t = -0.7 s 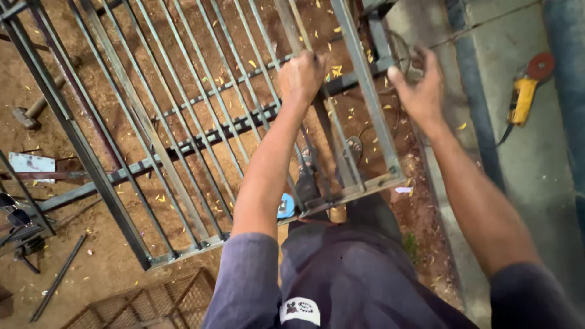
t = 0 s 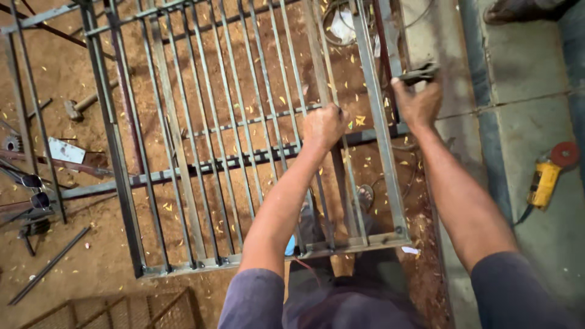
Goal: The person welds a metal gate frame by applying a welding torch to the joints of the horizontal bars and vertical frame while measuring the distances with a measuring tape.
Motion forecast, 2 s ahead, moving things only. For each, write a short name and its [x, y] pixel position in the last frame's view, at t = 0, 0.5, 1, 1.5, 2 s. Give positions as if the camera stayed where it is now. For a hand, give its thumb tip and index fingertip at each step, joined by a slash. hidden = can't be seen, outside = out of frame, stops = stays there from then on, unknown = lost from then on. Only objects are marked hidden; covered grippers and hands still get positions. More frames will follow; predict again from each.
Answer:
welding electrode holder with cable: [418, 76] [559, 221] [428, 278] [417, 285] [415, 283]
left hand: [345, 109]/[334, 116] [368, 111]/[358, 118] [361, 114]/[351, 117] stops
right hand: [397, 78]/[420, 69] [526, 197]/[559, 170] [416, 296]/[433, 261] [405, 306]/[423, 268] [404, 306]/[421, 267]

